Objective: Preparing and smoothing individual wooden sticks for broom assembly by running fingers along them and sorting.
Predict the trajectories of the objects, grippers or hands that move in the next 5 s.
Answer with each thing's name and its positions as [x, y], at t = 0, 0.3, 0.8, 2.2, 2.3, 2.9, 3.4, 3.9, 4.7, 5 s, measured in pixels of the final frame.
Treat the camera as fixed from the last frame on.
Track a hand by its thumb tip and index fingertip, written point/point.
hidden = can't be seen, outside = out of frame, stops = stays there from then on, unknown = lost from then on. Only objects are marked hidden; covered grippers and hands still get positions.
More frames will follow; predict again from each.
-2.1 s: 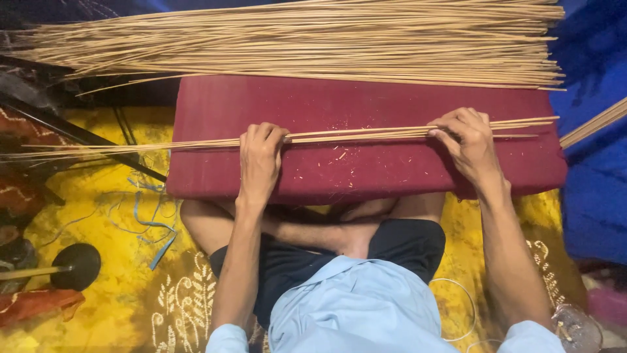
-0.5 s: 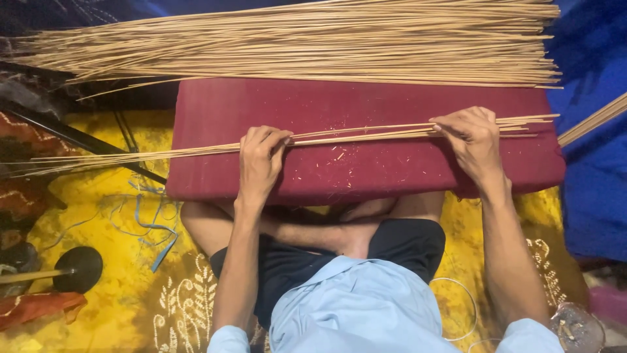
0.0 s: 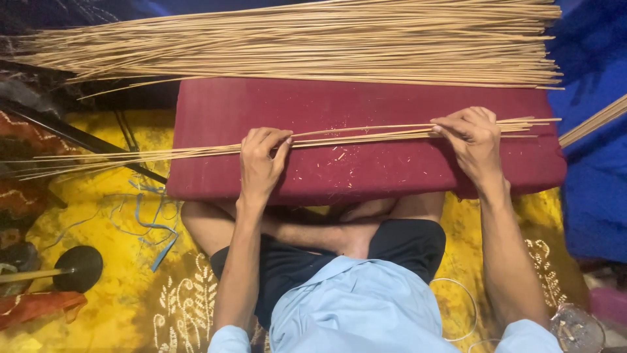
small bundle of thin wooden sticks: [299, 142] [298, 142] [297, 144] [285, 145] stops
thin wooden stick: hidden hidden hidden [386, 158] [352, 149] [440, 164] [437, 152] [435, 170] [426, 183] [425, 186]
left hand: [291, 141]/[293, 136] [289, 141]/[289, 136] [299, 145]/[291, 125] [332, 135]/[352, 148] [319, 140]/[342, 144] [295, 165]/[324, 164] [253, 172]/[281, 171] [226, 184]/[256, 175] [251, 185]/[272, 179] [264, 182]/[277, 177]
right hand: [433, 129]/[433, 124] [435, 126]/[433, 121] [412, 125]/[414, 104] [452, 173]/[452, 161] [493, 167]/[480, 159] [436, 151]/[426, 158] [353, 142]/[348, 153] [295, 158]/[290, 171] [291, 163]/[282, 175] [294, 164]/[286, 174]

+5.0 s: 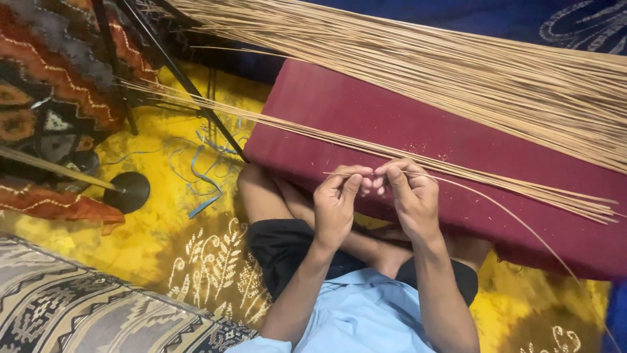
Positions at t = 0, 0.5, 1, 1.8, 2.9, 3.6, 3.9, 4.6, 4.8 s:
thin wooden stick: [529, 230] [510, 219] [511, 231] [518, 218] [522, 221] [520, 236] [512, 242] [523, 233] [516, 247]
left hand: [361, 172]/[373, 171] [341, 165]/[356, 167] [353, 166]/[368, 168] [346, 162]/[362, 164] [383, 188]/[376, 163] [369, 169]/[375, 170] [358, 165]/[366, 167] [372, 172]/[379, 172] [373, 171]/[379, 172]
right hand: [391, 166]/[377, 172] [408, 160]/[394, 164] [401, 167]/[390, 165] [399, 171]/[393, 168] [423, 174]/[410, 173] [391, 181]/[383, 185] [401, 186]/[393, 193] [402, 174]/[382, 186] [381, 187]/[371, 199]

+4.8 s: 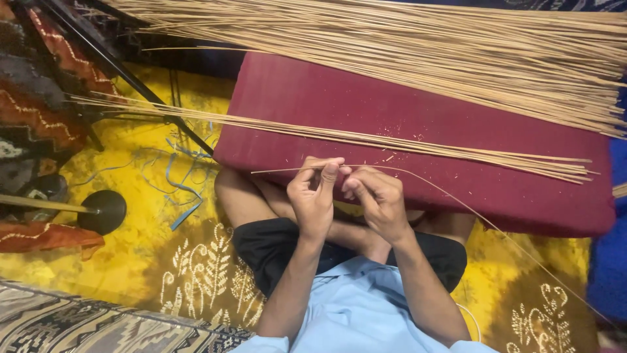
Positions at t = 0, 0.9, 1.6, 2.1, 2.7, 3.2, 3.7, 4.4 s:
thin wooden stick: [485, 220] [503, 199] [499, 212] [496, 219] [483, 211] [448, 199] [465, 194] [355, 175]
left hand: [337, 163]/[344, 162] [338, 163]/[350, 159] [333, 163]/[346, 161] [331, 162]/[344, 162] [339, 166]/[358, 170] [333, 168]/[353, 172] [313, 166]/[334, 168] [333, 170]/[351, 173]
right hand: [349, 177]/[341, 191] [368, 154]/[357, 161] [369, 165]/[362, 166] [356, 179]/[353, 186] [374, 170]/[359, 164] [381, 177]/[368, 165] [394, 171]/[387, 153] [384, 172]/[374, 158]

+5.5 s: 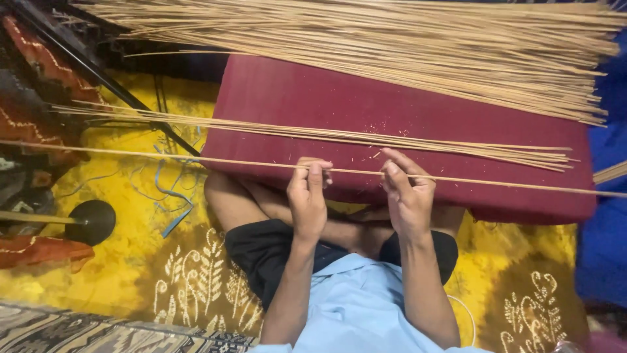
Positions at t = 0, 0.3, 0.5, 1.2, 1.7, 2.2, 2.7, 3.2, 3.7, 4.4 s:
thin wooden stick: [323, 170] [319, 166] [321, 168] [321, 172] [322, 166] [317, 170] [305, 169] [294, 170] [280, 167] [267, 169]
left hand: [314, 163]/[332, 169] [303, 161]/[321, 165] [315, 162]/[331, 167] [340, 169]/[346, 168] [337, 173]/[339, 185] [337, 168]/[348, 168] [340, 166]/[354, 168] [359, 170]/[364, 170] [351, 168]/[358, 169] [353, 168]/[359, 169]
right hand: [389, 167]/[388, 150] [409, 160]/[404, 145] [393, 165]/[388, 153] [391, 180]/[387, 176] [414, 172]/[409, 169] [413, 167]/[407, 167] [411, 168]/[408, 156] [403, 172]/[397, 164] [415, 172]/[405, 170] [428, 169]/[418, 161]

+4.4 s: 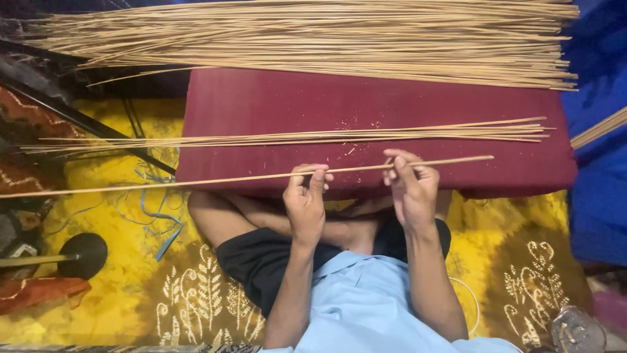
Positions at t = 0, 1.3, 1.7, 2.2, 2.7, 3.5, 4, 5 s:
thin wooden stick: [235, 179] [214, 174] [211, 176] [211, 178] [206, 184] [207, 178] [254, 161] hidden
left hand: [322, 169]/[328, 168] [337, 170]/[345, 173] [336, 171]/[343, 173] [334, 171]/[341, 175] [328, 169]/[335, 173] [325, 168]/[347, 170] [308, 155]/[328, 154] [295, 153]/[285, 133]
right hand: [397, 161]/[387, 153] [376, 180]/[373, 187] [402, 177]/[385, 167] [392, 177]/[383, 179] [408, 175]/[393, 166] [414, 168]/[410, 171] [398, 158]/[392, 156] [463, 137]/[465, 126]

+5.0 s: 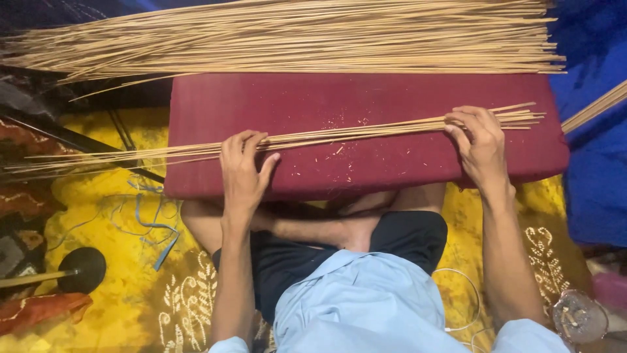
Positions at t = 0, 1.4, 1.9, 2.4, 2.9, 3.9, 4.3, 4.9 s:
thin wooden stick: hidden [367, 55] [399, 115] [347, 145] [370, 143] [405, 133] [414, 134] [407, 153]
left hand: [278, 156]/[265, 136] [276, 140]/[271, 135] [316, 121]/[329, 110] [301, 138]/[324, 143] [267, 156]/[289, 153] [222, 180]/[246, 180] [162, 181]/[175, 152] [239, 178]/[258, 177]
right hand: [447, 128]/[448, 117] [395, 53]/[397, 51] [428, 115]/[448, 129] [455, 152]/[443, 153] [528, 173]/[525, 163] [412, 123]/[392, 132] [414, 126]/[397, 137] [298, 155]/[290, 167]

